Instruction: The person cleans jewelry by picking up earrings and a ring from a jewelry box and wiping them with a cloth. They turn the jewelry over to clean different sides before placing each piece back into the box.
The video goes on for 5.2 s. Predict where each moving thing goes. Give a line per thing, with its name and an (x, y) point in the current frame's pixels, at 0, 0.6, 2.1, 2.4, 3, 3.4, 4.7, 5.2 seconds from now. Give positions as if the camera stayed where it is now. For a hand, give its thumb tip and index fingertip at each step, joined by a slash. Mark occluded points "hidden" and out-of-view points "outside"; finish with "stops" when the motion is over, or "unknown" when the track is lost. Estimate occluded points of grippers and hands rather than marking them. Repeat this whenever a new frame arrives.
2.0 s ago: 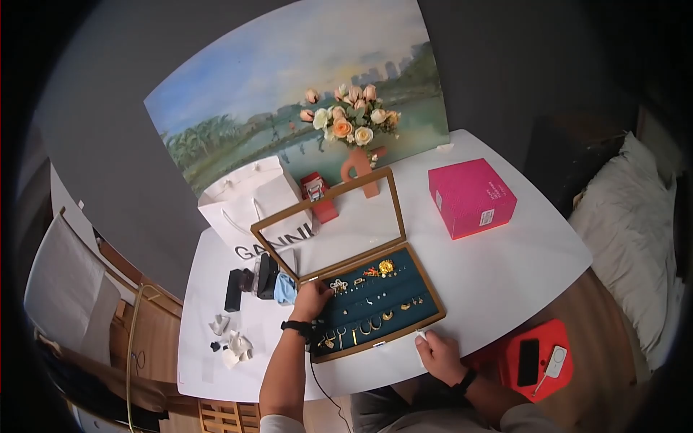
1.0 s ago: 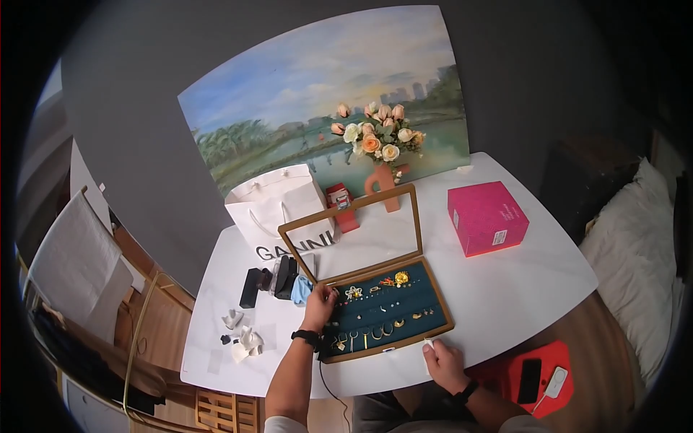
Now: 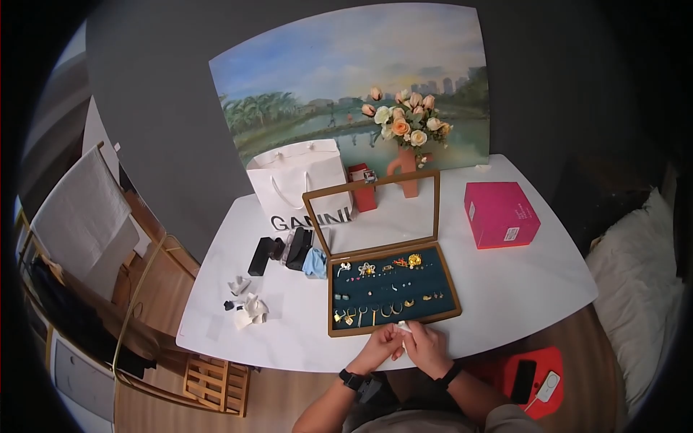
right hand: (406, 332)/(408, 325) (416, 324)/(419, 328) (416, 328)/(421, 328) (416, 331)/(417, 335) stops

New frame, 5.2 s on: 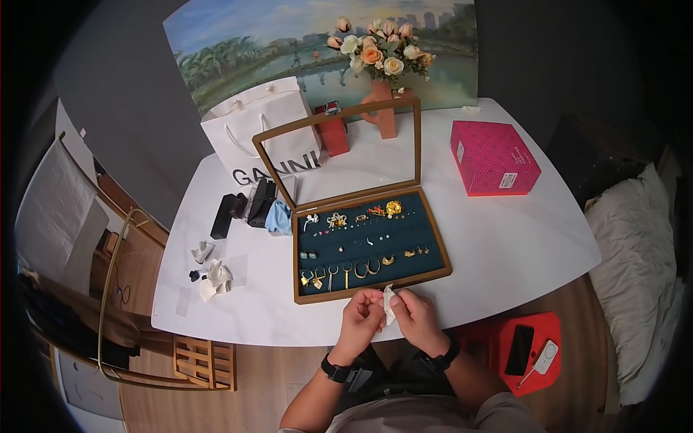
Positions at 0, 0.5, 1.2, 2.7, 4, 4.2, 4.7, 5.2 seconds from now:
left hand: (382, 303)/(383, 297) (383, 306)/(383, 301) (382, 304)/(384, 301) (385, 307)/(384, 309) stops

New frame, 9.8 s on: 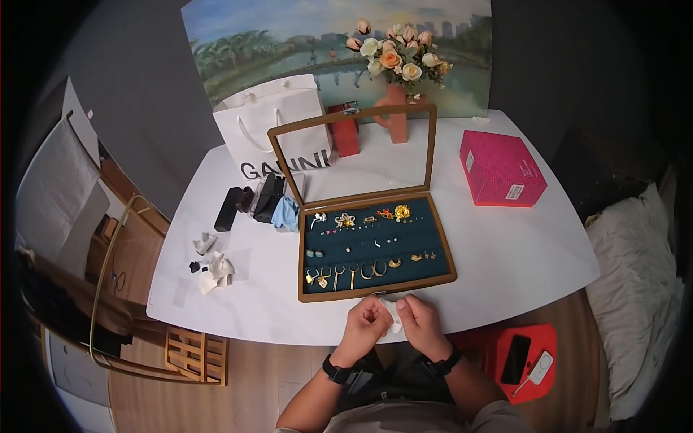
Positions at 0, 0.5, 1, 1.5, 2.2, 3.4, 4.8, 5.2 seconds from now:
white wiping cloth: (393, 314) (396, 315) (398, 310) (400, 307) (404, 295) (398, 278) (411, 236) (415, 242)
small ornate gold jewelry piece: hidden hidden hidden (385, 296) (388, 292) (330, 275) (401, 244) (400, 244)
left hand: (389, 311)/(386, 315) (389, 309)/(387, 310) (391, 305)/(395, 292) (383, 301)/(389, 285) (390, 301)/(397, 287) (337, 289)/(357, 265) (396, 243)/(395, 231) (405, 253)/(408, 240)
right hand: (399, 303)/(404, 311) (404, 301)/(405, 309) (407, 300)/(407, 307) (410, 296)/(408, 303) (412, 286)/(409, 294) (406, 267)/(408, 272) (408, 229)/(408, 233) (411, 232)/(408, 241)

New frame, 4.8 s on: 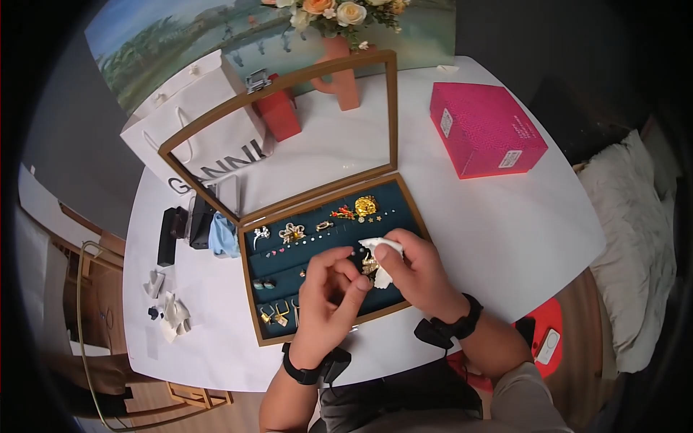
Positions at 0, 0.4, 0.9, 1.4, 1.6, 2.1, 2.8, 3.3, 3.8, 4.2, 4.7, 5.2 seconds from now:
white wiping cloth: (382, 260) (389, 269) (432, 232) (436, 207) (432, 210) (430, 210) (435, 209) (430, 212) (429, 216) (424, 216) (424, 221) (421, 224)
small ornate gold jewelry piece: (369, 263) (368, 268) (365, 276) (372, 260) (372, 262) (366, 211) (400, 201) stops
left hand: (362, 278)/(356, 258) (377, 288)/(378, 276) (372, 286)/(369, 283) (382, 254)/(378, 260) (383, 249)/(377, 260) (379, 197)/(370, 207) (402, 205)/(396, 203) (257, 280)/(262, 284) (254, 321)/(249, 313) (256, 321)/(246, 314) (258, 324)/(246, 317) (264, 327)/(251, 320)
right hand: (377, 253)/(376, 253) (381, 257)/(378, 269) (434, 209)/(427, 227) (443, 191)/(439, 203) (440, 193)/(435, 206) (437, 194)/(434, 207) (442, 193)/(441, 208) (436, 195)/(436, 207) (433, 199)/(427, 211) (426, 197)/(423, 211) (427, 202)/(423, 216) (425, 208)/(421, 221)

